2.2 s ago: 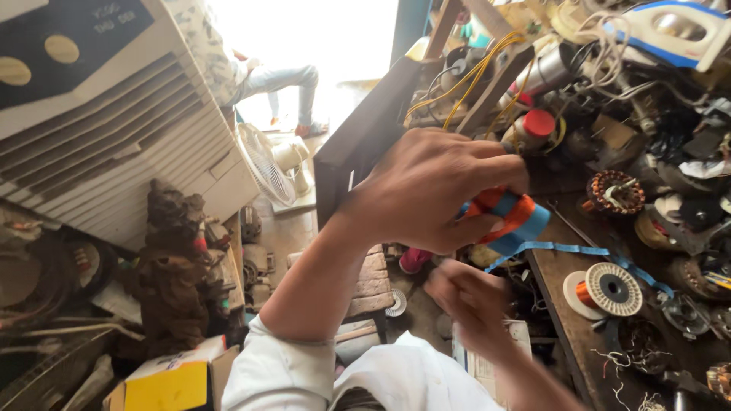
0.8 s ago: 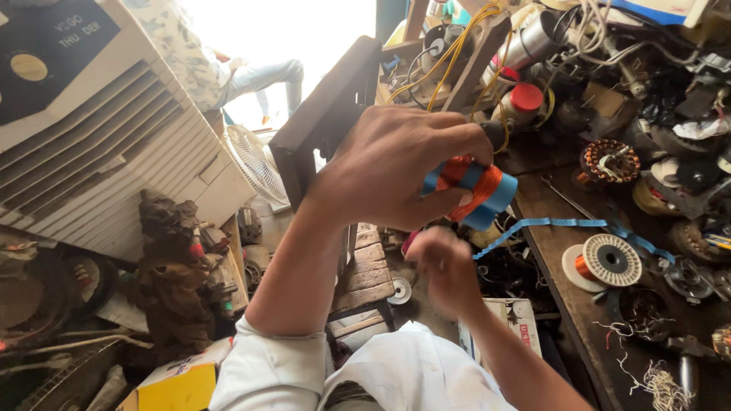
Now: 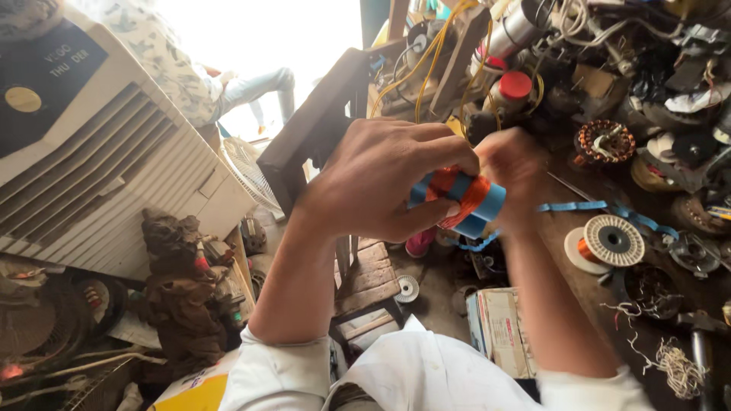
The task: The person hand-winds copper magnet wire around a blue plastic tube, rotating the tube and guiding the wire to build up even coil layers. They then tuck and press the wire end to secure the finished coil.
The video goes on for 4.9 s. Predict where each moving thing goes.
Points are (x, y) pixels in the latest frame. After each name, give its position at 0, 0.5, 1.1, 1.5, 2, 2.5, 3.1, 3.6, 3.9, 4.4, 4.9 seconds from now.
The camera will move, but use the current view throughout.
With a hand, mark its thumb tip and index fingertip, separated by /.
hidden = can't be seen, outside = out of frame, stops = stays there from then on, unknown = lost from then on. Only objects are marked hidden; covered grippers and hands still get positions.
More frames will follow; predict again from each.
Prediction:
blue plastic tube with copper wire coils: (459, 199) (449, 198) (453, 196) (454, 197) (457, 195) (459, 195) (458, 186) (460, 179) (458, 179) (465, 185) (465, 187)
left hand: (436, 208)/(460, 172) (430, 206)/(452, 169) (434, 206)/(460, 169) (436, 203)/(463, 170) (435, 205)/(463, 167) (438, 203)/(466, 167) (443, 194)/(463, 161) (444, 188)/(465, 150) (443, 188)/(461, 150) (450, 199)/(464, 159) (450, 198)/(471, 161)
right hand: (474, 161)/(478, 164) (446, 176)/(458, 158) (418, 262)/(419, 255) (436, 219)/(443, 196) (425, 209)/(436, 184) (429, 216)/(425, 203) (440, 288)/(432, 288) (446, 281)/(447, 284) (466, 159)/(465, 153) (463, 171)/(467, 156) (447, 178)/(458, 164)

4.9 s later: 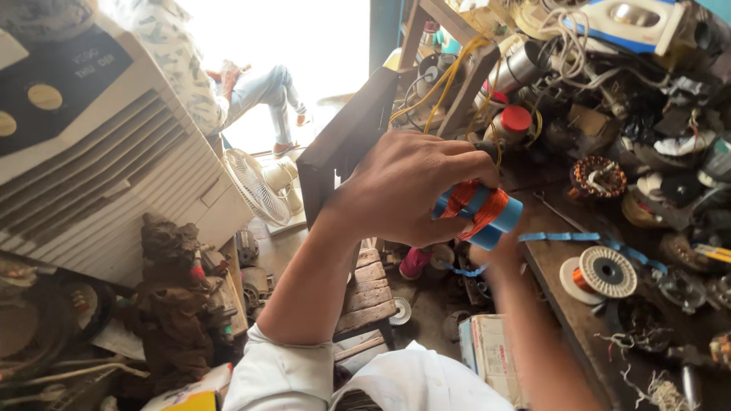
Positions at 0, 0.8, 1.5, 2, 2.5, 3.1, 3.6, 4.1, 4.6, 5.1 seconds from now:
blue plastic tube with copper wire coils: (476, 210) (469, 208) (463, 208) (463, 208) (466, 211) (478, 205) (472, 210) (461, 215) stops
left hand: (461, 220)/(484, 186) (450, 214)/(473, 183) (448, 220)/(472, 182) (447, 220)/(473, 181) (449, 221)/(478, 183) (463, 220)/(482, 177) (453, 220)/(475, 181) (443, 228)/(466, 186) (445, 225)/(468, 185) (437, 225)/(469, 191)
right hand: (451, 202)/(463, 189) (545, 225)/(536, 240) (427, 230)/(426, 227) (416, 235)/(411, 248) (421, 254)/(422, 243) (484, 312)/(479, 312) (509, 300)/(507, 309) (469, 283)/(474, 290) (491, 259)/(493, 274) (495, 250)/(497, 261)

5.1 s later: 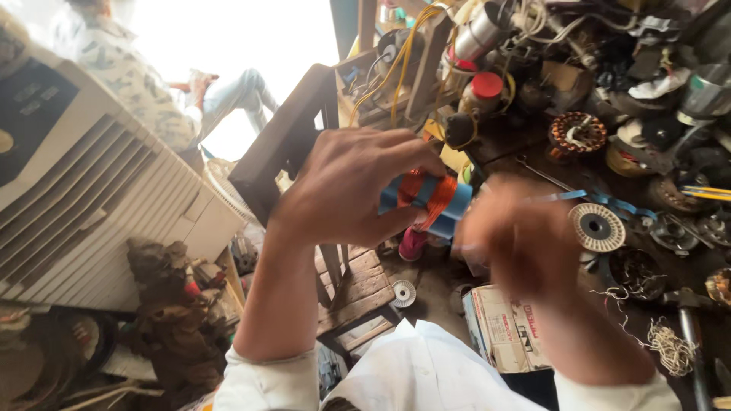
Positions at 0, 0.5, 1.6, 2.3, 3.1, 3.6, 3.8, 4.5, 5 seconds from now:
left hand: (408, 210)/(433, 171) (416, 211)/(432, 167) (414, 206)/(431, 170) (414, 208)/(433, 169) (412, 211)/(431, 173) (414, 207)/(427, 166) (410, 208)/(425, 168) (421, 206)/(434, 169) (424, 212)/(438, 172)
right hand: (474, 225)/(477, 236) (491, 227)/(492, 237) (430, 176)/(436, 172) (449, 283)/(461, 290) (406, 225)/(409, 208) (412, 232)/(398, 236) (483, 265)/(482, 274) (425, 190)/(451, 150) (423, 202)/(431, 180)

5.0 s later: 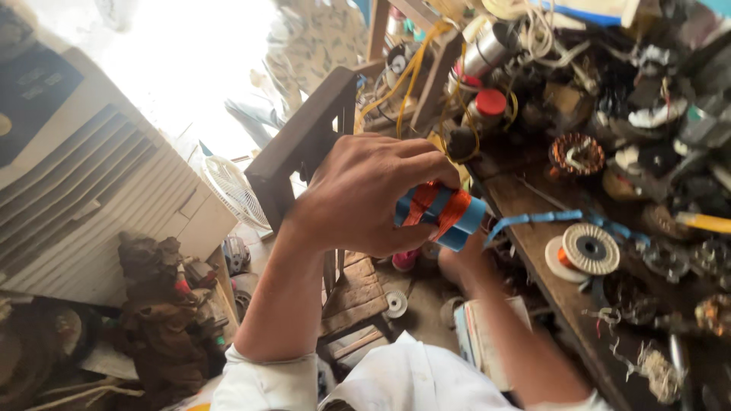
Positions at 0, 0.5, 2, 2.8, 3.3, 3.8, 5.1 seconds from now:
blue plastic tube with copper wire coils: (441, 212) (433, 210) (429, 203) (418, 208) (420, 203) (420, 205) (420, 192)
left hand: (426, 223)/(443, 185) (421, 224)/(438, 185) (418, 215)/(437, 176) (402, 219)/(420, 182) (410, 213)/(423, 175) (408, 214)/(422, 176) (405, 206)/(420, 162)
right hand: (422, 213)/(432, 192) (419, 227)/(424, 204) (389, 276)/(392, 277) (409, 221)/(415, 210) (435, 189)/(422, 194) (465, 168)/(464, 172) (392, 302)/(402, 307)

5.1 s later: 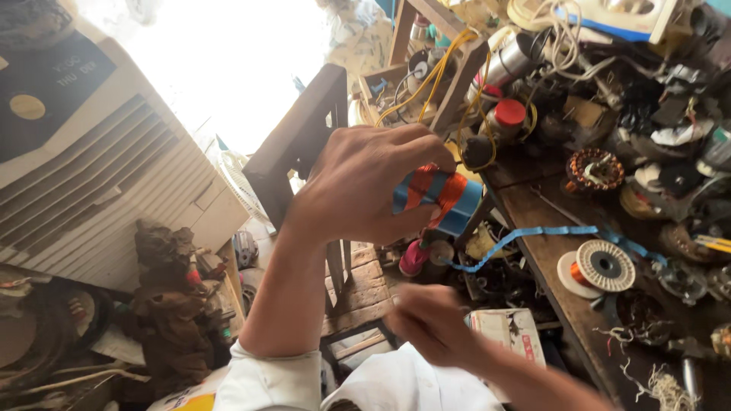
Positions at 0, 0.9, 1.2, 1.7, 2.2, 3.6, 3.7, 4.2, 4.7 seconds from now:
blue plastic tube with copper wire coils: (437, 198) (433, 215) (388, 198) (358, 223) (333, 262) (327, 312) (322, 305) (367, 262) (431, 226)
left hand: (422, 210)/(439, 168) (424, 226)/(443, 188) (402, 236)/(414, 180) (383, 260)/(378, 215) (354, 329)/(364, 261) outside/(411, 345) (430, 406)/(392, 333) outside/(296, 305) (385, 394)/(382, 286)
right hand: (400, 306)/(410, 312) (446, 178)/(447, 175) (382, 277)/(382, 290) (375, 283)/(378, 297) (432, 266)/(425, 249) (382, 357)/(390, 342) (371, 342)/(381, 328) (415, 292)/(424, 271) (455, 283)/(488, 237)

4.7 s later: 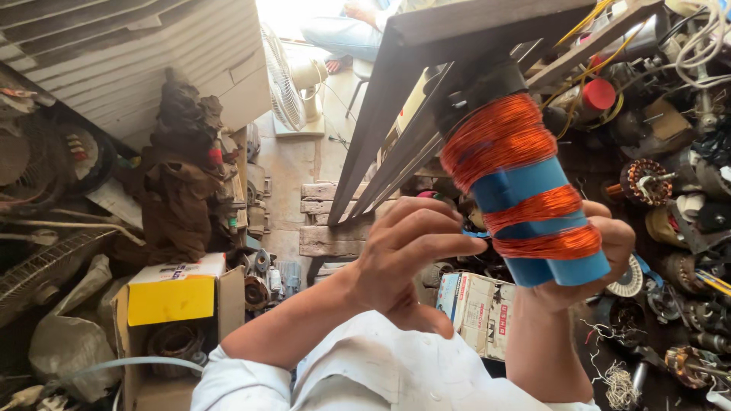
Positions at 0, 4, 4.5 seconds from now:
right hand: (530, 255)/(582, 223) (565, 362)/(576, 354) (571, 360)/(574, 360)

